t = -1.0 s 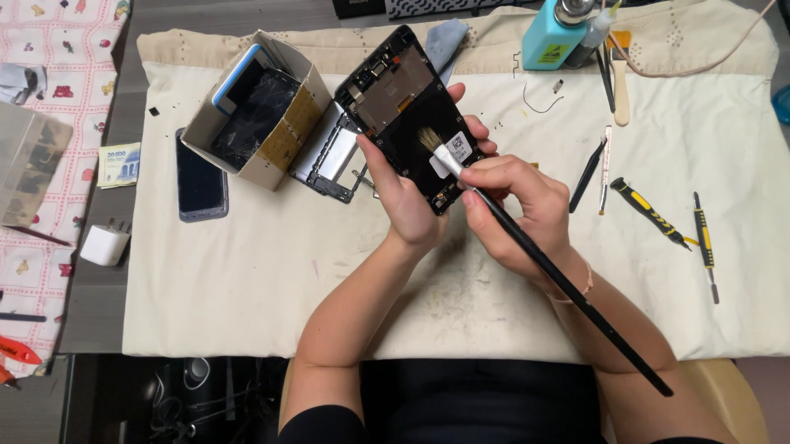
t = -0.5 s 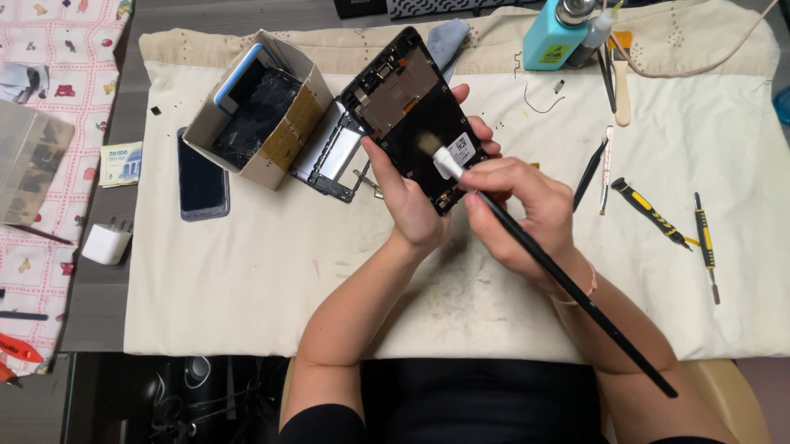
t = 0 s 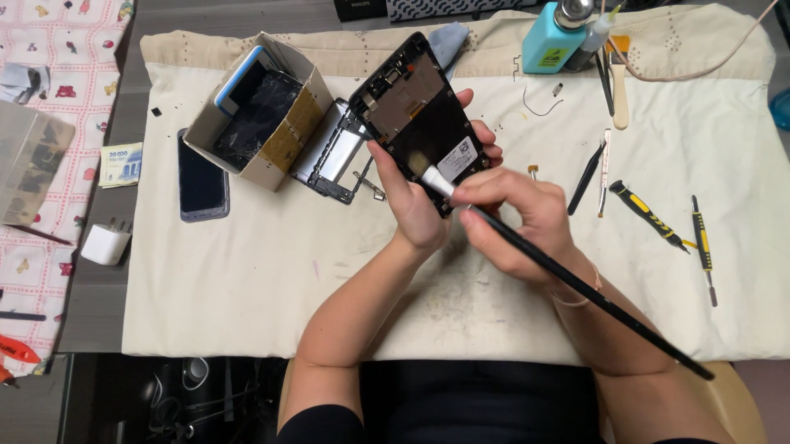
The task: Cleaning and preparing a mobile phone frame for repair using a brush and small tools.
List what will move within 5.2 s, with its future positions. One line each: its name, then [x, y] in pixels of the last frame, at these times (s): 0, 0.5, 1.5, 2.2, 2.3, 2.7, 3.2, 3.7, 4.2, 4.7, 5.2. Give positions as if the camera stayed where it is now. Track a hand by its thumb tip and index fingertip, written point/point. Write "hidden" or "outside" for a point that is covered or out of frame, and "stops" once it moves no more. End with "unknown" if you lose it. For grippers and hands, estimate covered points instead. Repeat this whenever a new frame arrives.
black phone frame with white label: [423, 123] [423, 124] [476, 135] [481, 141] [480, 142] [482, 143] [479, 142] [474, 144] [471, 146] [465, 141] [415, 127]
long black-handled paintbrush: [559, 266] [542, 262] [611, 253] [625, 254] [624, 244] [626, 241] [638, 221] [630, 214] [644, 195] [648, 204] [591, 242]
left hand: [368, 144]/[470, 101] [371, 142]/[473, 101] [426, 116]/[508, 121] [439, 123]/[510, 121] [439, 122]/[512, 122] [439, 125]/[510, 128] [437, 121]/[508, 128] [429, 114]/[518, 133] [428, 118]/[519, 138] [418, 121]/[509, 132] [373, 145]/[430, 80]
right hand: [465, 208]/[460, 197] [473, 193]/[470, 180] [495, 185]/[492, 180] [505, 192]/[501, 191] [510, 183]/[505, 181] [515, 175]/[509, 172] [512, 182]/[508, 180] [517, 165]/[510, 159] [537, 150]/[529, 143] [544, 148]/[541, 143] [476, 186]/[467, 182]

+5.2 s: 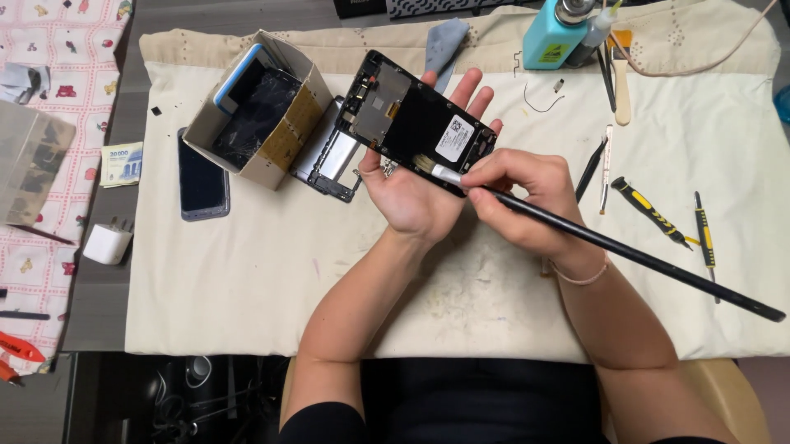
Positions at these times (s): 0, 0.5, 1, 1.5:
long black-handled paintbrush: [595, 238] [625, 228] [621, 243] [628, 193]
left hand: [374, 140]/[431, 75] [338, 128]/[427, 61] stops
right hand: [478, 182]/[470, 178] [506, 164]/[501, 163] [506, 162]/[505, 160] [508, 146]/[519, 144]

